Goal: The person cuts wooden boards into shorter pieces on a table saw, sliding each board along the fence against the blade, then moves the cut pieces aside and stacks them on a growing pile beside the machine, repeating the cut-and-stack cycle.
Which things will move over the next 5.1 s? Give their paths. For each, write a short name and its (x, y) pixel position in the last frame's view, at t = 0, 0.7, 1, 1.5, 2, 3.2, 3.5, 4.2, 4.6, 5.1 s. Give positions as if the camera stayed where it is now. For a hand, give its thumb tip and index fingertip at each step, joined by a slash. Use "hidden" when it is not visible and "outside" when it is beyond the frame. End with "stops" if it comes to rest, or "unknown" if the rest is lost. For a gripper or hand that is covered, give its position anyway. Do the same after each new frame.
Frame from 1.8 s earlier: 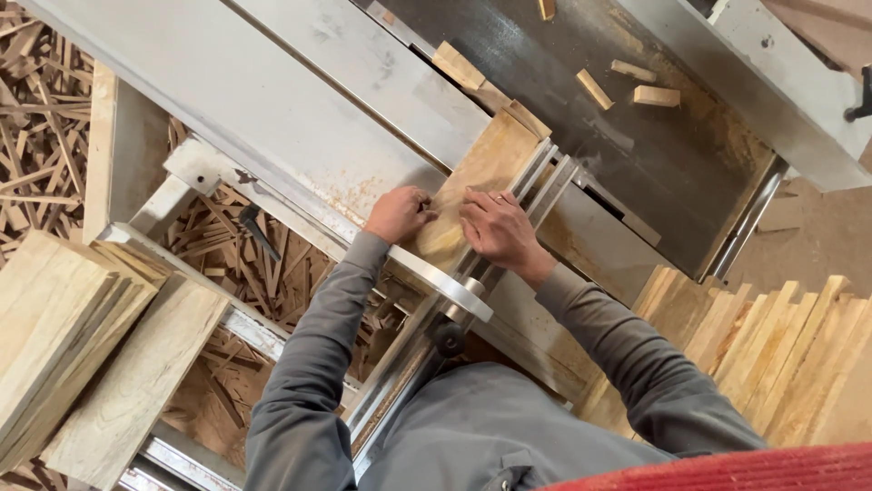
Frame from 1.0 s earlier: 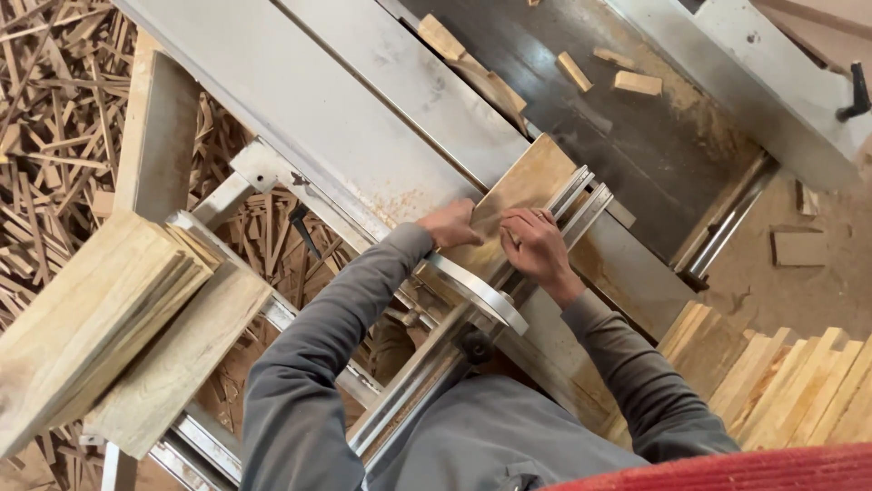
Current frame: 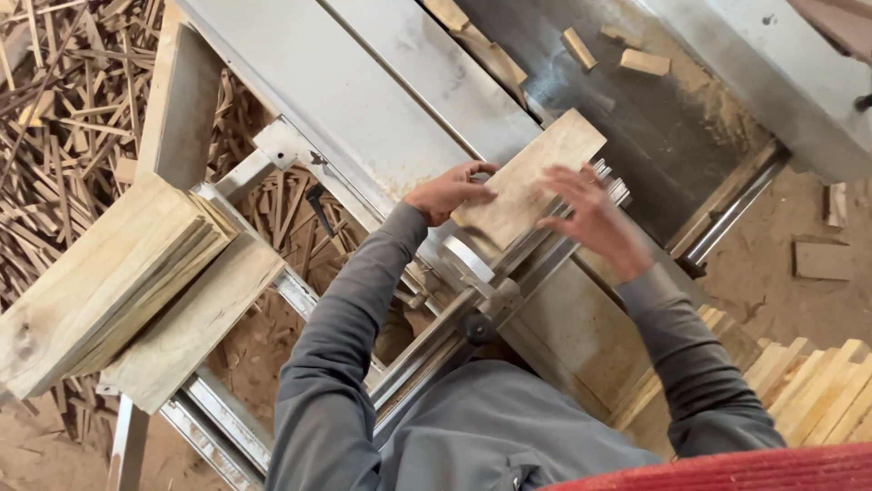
brown-grained wooden boards: (529, 184) (528, 197) (523, 200) (529, 196) (534, 179) (536, 192) (540, 195) (532, 195) (528, 181) (440, 163)
sliding saw table with metal fence: (416, 153) (416, 153) (416, 153) (416, 153) (435, 152) (455, 143) (458, 146) (472, 150) (427, 169) (318, 353)
left hand: (494, 194)/(502, 172) (475, 238)/(483, 205) (482, 223)/(478, 216) (482, 224)/(476, 212) (485, 224)/(477, 215) (480, 221)/(473, 211) (481, 217)/(475, 208) (485, 224)/(487, 198) (511, 205)/(518, 175) (364, 188)/(375, 142)
right hand: (549, 215)/(549, 177) (570, 158)/(585, 137) (568, 165)/(586, 135) (525, 200)/(539, 167) (500, 224)/(503, 200) (505, 224)/(508, 213) (508, 228)/(512, 224) (509, 225)/(512, 219) (520, 218)/(524, 199) (510, 136)/(497, 120)

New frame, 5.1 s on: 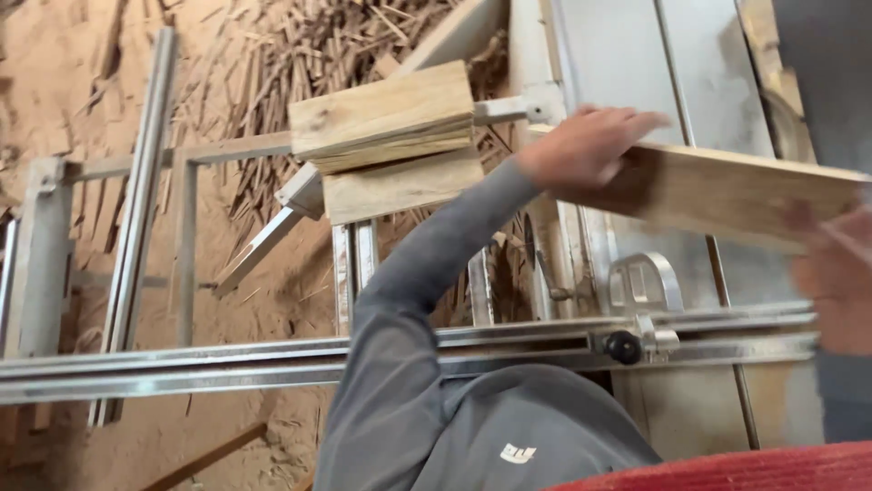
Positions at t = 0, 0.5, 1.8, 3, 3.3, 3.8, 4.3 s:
brown-grained wooden boards: (708, 194) (420, 188) (422, 181) stops
bunch of yellowish wooden boards: hidden hidden outside outside (816, 269) (748, 276) (719, 289)
sliding saw table with metal fence: (661, 232) (661, 232) (721, 268) (667, 199) stops
left hand: (624, 171)/(669, 140) (417, 218)/(424, 166) (614, 465)/(632, 443) (798, 367)/(862, 306) (729, 268)/(762, 237) (657, 286)/(675, 254) (639, 279)/(635, 264)
right hand: (791, 216)/(782, 197) (573, 177)/(574, 147) outside (869, 324)/outside (871, 295)/outside (831, 267)/outside (818, 288)/(831, 287)

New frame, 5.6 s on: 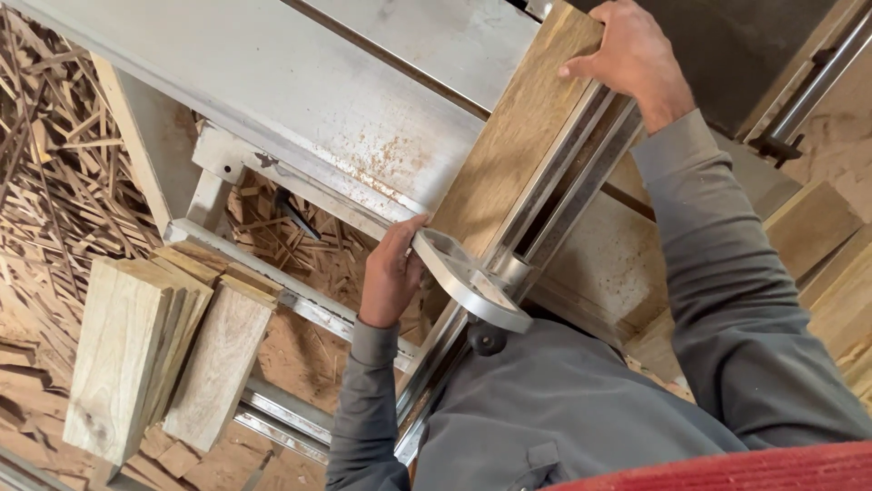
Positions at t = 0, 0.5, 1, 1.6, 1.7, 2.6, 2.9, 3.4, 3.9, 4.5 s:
bunch of yellowish wooden boards: (518, 134) (525, 126) (518, 125) (523, 137) (526, 136) (518, 147) (517, 145) (529, 117) (521, 117) (520, 132)
sliding saw table with metal fence: (402, 116) (402, 116) (393, 112) (395, 103) (395, 99) (395, 110) (385, 91) (453, 43) (387, 92) (387, 92)
curved metal flip stop: (466, 280) (465, 256) stops
left hand: (418, 249)/(427, 214) (476, 156)/(471, 131) (493, 152)/(483, 143) (491, 151)/(484, 142) (491, 150)/(485, 139) (487, 146)/(484, 125) (479, 146)/(478, 135) (499, 156)/(496, 117) (519, 124)/(525, 109) (468, 135)/(488, 98)
right hand: (566, 75)/(593, 25) (496, 191)/(497, 177) (486, 206)/(490, 201) (494, 212)/(500, 204) (495, 213)/(500, 203) (502, 226)/(517, 237) (503, 228)/(517, 236) (500, 219)/(513, 218) (542, 174)/(568, 136) (541, 156)/(535, 132)

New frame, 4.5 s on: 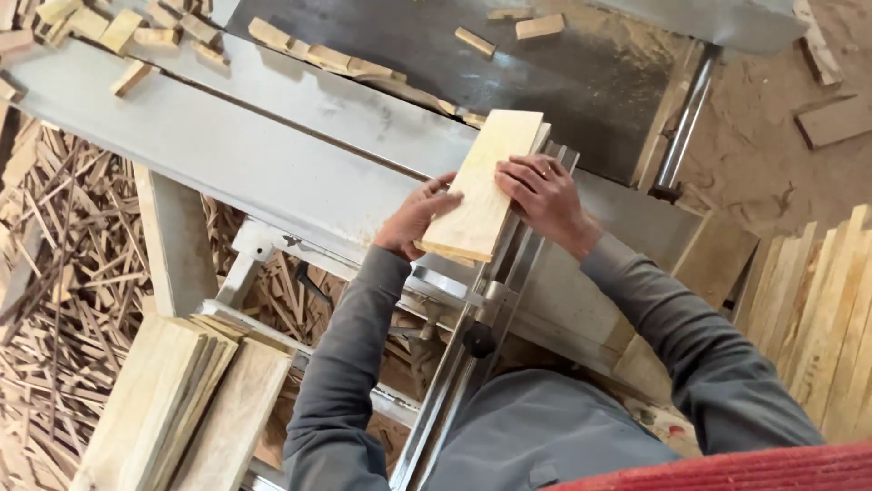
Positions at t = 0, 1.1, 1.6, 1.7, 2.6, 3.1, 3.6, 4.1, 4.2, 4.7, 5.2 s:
bunch of yellowish wooden boards: (485, 184) (494, 193) (493, 192) (493, 193) (497, 185) (503, 185) (506, 186) (497, 196) stops
sliding saw table with metal fence: (375, 184) (375, 184) (375, 184) (375, 184) (375, 184) (375, 184) (396, 192) (404, 190) stops
small wooden offcut: hidden (466, 117) (491, 59) stops
left hand: (449, 190)/(461, 172) (463, 228)/(458, 192) (462, 222)/(457, 190) (463, 221)/(458, 190) (470, 232)/(455, 223) (477, 229)/(466, 224) (480, 231)/(460, 221) (475, 232)/(453, 221) stops
right hand: (503, 198)/(493, 175) (475, 128)/(487, 111) (490, 98)/(505, 92) (495, 132)/(504, 124) (497, 152)/(508, 135) (499, 161)/(508, 132) (474, 217)/(473, 201) (477, 214)/(479, 199) (478, 216)/(480, 200) (483, 217)/(487, 207) (485, 218)/(488, 215)

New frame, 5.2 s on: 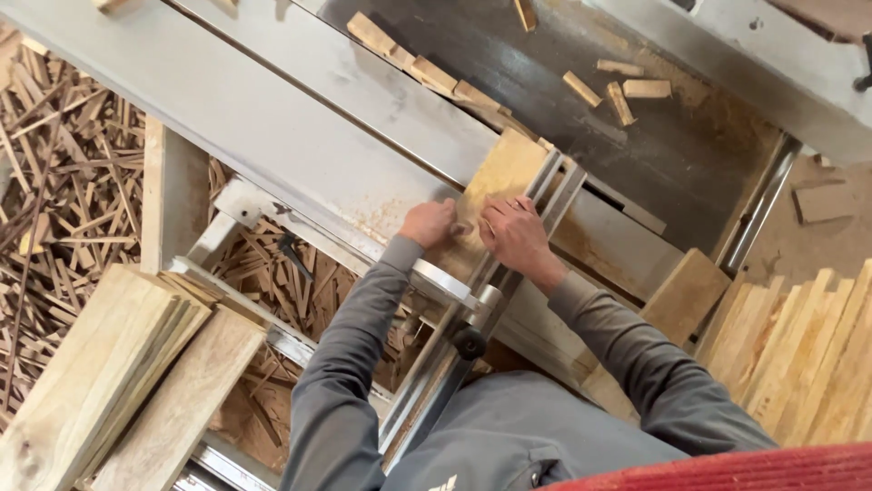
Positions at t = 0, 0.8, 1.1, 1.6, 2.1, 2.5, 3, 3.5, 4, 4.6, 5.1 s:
bunch of yellowish wooden boards: (493, 194) (495, 191) (488, 191) (444, 122) (217, 347) (184, 393) (194, 400) stops
single yellow wooden board: hidden hidden hidden hidden hidden (192, 381) (331, 359) (626, 85) (558, 123) (536, 89) (510, 39)
left hand: (470, 228)/(446, 212) (470, 231)/(450, 209) (475, 235)/(457, 199) (380, 171)/(387, 141) (228, 446)/(135, 387) (204, 443)/(130, 412) (345, 365)/(319, 368) (409, 328)/(369, 304) (353, 429)/(326, 426) (349, 424)/(326, 423) (343, 424)/(324, 423)
right hand: (482, 222)/(485, 219) (479, 218)/(480, 212) (483, 213)/(485, 200) (494, 103)/(491, 92) (250, 325)/(265, 319) (245, 351)/(244, 305) (436, 353)/(432, 248) (674, 105)/(663, 75) (618, 131)/(589, 110) (585, 89)/(565, 80) (553, 24)/(535, 13)

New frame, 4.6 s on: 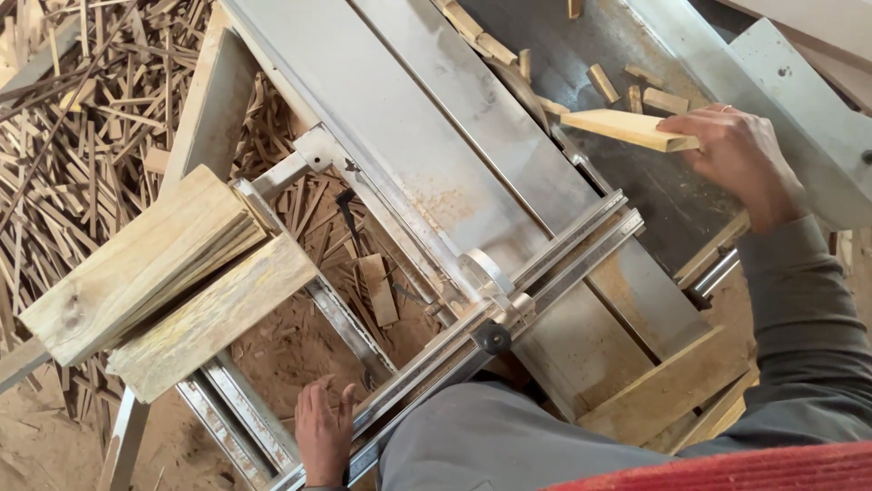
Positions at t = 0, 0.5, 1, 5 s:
single yellow wooden board: (629, 130) (616, 77) (603, 36) hidden
left hand: (351, 387)/(329, 379) (346, 385)/(327, 378) (347, 381)/(326, 378) (360, 392)/(343, 393)
right hand: (678, 143)/(662, 128) (662, 75)/(649, 60) (644, 22)/outside unknown

